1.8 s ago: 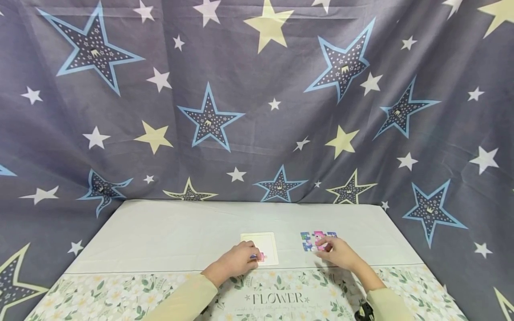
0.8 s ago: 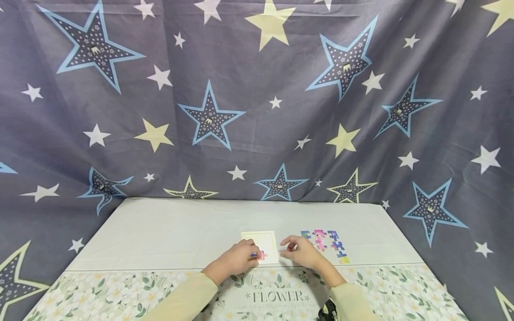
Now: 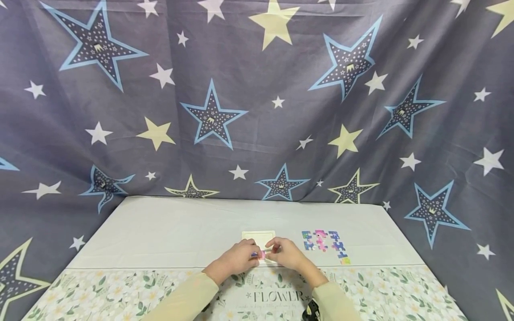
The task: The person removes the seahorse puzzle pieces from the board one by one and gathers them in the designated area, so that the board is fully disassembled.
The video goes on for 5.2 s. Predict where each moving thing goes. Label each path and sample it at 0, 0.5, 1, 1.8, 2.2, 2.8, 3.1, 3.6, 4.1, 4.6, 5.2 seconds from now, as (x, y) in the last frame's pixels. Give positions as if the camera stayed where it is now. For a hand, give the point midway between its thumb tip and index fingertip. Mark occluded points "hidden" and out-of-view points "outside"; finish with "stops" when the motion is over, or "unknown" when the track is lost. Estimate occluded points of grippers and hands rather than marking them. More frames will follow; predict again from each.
left hand: (255, 260) (255, 259) (248, 255) (242, 253) stops

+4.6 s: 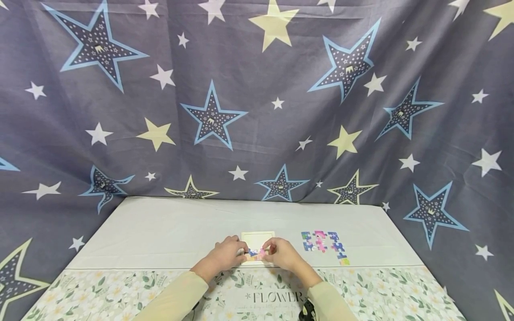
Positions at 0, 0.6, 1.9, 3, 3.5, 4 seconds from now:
pink puzzle piece: (261, 254) (266, 253) (292, 254) (312, 255) (318, 257) (325, 259)
right hand: (258, 253) (263, 251) (288, 252) (308, 253) (316, 255) (321, 257)

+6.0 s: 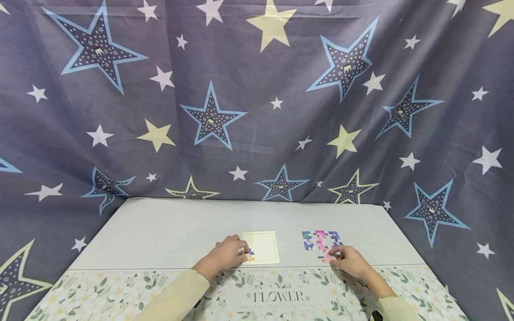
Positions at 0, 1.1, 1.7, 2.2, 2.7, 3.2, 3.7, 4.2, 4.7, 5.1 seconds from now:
right hand: (324, 257) (324, 257) (322, 255) (313, 251) (297, 247) (279, 247) (263, 250) (254, 252) (247, 253) (247, 254)

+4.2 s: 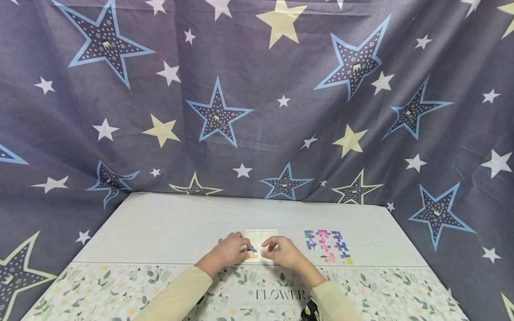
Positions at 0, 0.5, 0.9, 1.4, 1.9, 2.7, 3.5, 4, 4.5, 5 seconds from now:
blue and orange puzzle piece: (253, 253) (253, 253) (253, 253) (252, 252) (252, 252) (253, 252) (263, 253) (271, 253) (280, 253) (287, 253)
right hand: (257, 249) (250, 250) (250, 251) (250, 253) (250, 251) (250, 251) (261, 252) (268, 253) (278, 253) (284, 254)

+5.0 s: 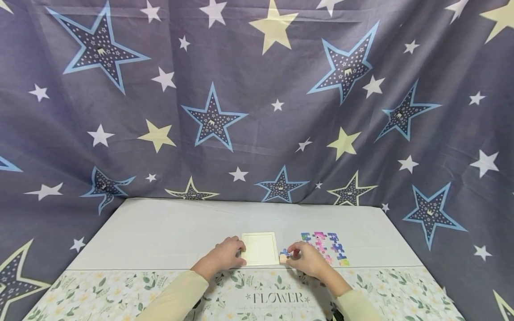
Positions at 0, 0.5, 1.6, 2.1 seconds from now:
blue and orange puzzle piece: (284, 256) (293, 258) (310, 260) (311, 261)
right hand: (281, 256) (290, 259) (307, 260) (307, 260)

